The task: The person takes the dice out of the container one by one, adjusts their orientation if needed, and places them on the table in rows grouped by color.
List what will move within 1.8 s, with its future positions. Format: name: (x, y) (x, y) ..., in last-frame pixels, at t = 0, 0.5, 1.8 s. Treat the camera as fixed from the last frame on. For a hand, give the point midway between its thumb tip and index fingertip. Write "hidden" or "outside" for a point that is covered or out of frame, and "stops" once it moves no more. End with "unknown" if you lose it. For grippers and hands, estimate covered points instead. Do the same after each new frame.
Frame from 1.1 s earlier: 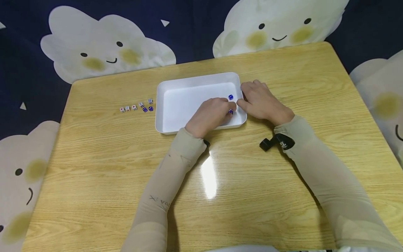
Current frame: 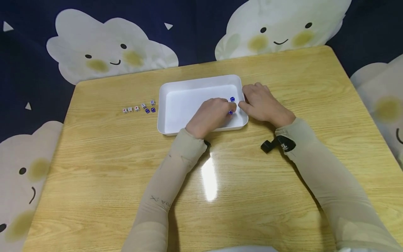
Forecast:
blue die: (230, 113) (223, 111) (196, 114)
left hand: (233, 114) (226, 113) (199, 114)

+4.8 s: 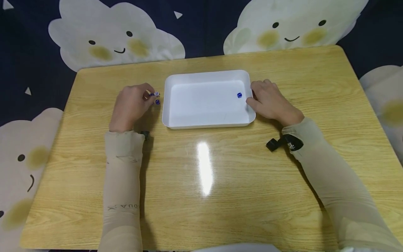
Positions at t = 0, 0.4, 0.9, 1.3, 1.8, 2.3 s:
blue die: (152, 94) (148, 96) (146, 98) (145, 99) stops
left hand: (156, 95) (151, 96) (149, 99) (148, 101) stops

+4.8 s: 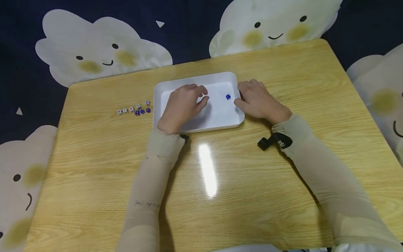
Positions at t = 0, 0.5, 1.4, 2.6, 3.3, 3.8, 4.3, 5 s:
blue die: (228, 97) (228, 97) (228, 97) (225, 104) (221, 105) (218, 103) (217, 100) (207, 103)
left hand: (208, 97) (215, 93) (222, 96) (227, 104) (223, 104) (221, 103) (220, 100) (210, 104)

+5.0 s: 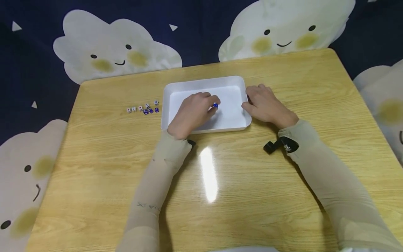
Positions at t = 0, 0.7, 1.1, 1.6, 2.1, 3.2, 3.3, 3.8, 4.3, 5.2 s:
blue die: (215, 105) (205, 107) (198, 103) (188, 100) (179, 98) (157, 95) (156, 94) (148, 97) (142, 101) (138, 108)
left hand: (218, 106) (208, 109) (201, 105) (192, 101) (182, 99) (159, 94) (157, 94) (151, 98) (146, 102) (141, 109)

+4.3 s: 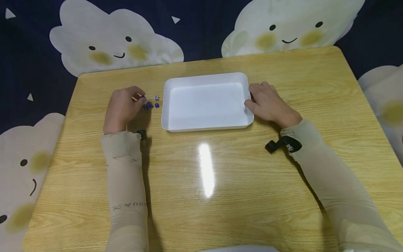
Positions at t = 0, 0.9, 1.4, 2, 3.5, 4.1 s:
blue die: (142, 96) (138, 103) (138, 106) stops
left hand: (146, 98) (141, 104) (142, 109) stops

